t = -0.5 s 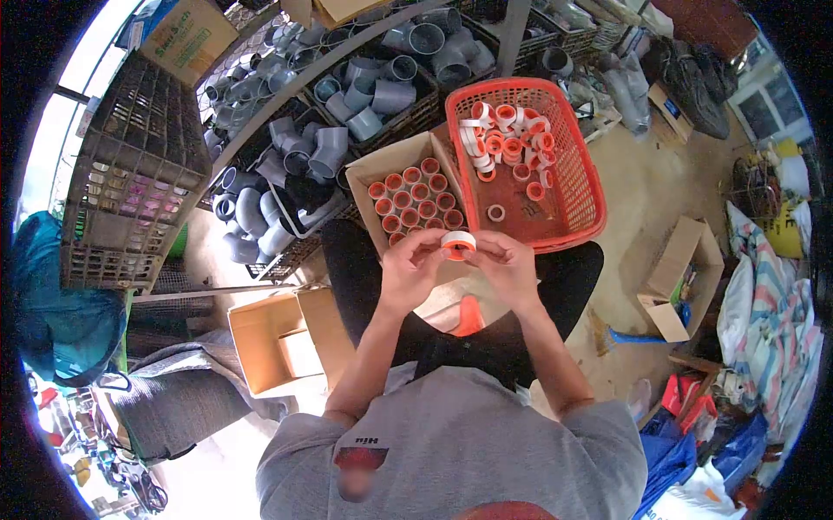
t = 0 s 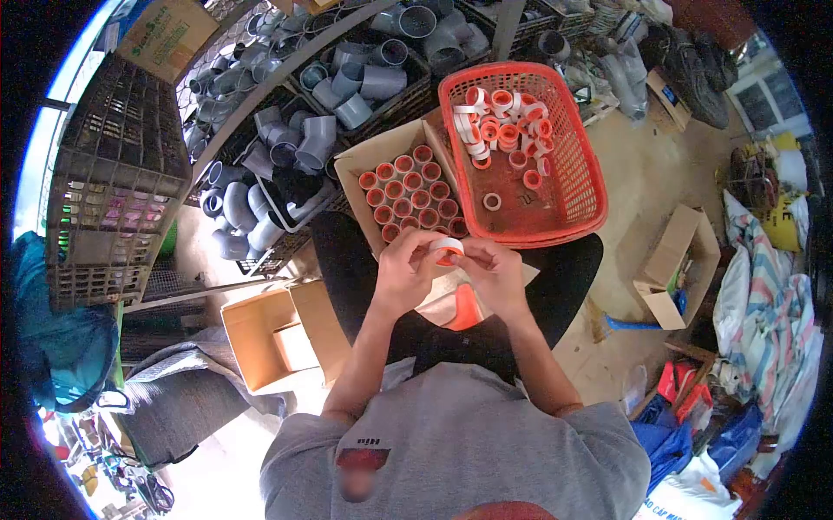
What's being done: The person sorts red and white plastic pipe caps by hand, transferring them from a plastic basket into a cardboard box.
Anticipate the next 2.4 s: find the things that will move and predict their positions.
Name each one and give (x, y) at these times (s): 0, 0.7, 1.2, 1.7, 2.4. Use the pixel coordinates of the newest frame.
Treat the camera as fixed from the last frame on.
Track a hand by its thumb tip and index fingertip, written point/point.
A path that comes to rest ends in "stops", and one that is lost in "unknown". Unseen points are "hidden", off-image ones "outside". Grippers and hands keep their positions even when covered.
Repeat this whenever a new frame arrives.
red and white plastic pipe cap: (445, 251) (453, 253) (417, 224) (419, 245) (411, 228)
left hand: (442, 255)/(444, 238) (441, 265)/(437, 250) (419, 240)/(420, 221) (418, 243)/(418, 227) (416, 234)/(419, 220)
right hand: (454, 264)/(456, 245) (459, 258)/(459, 235) (512, 208)/(513, 189) (545, 175)/(545, 166) (534, 172)/(538, 164)

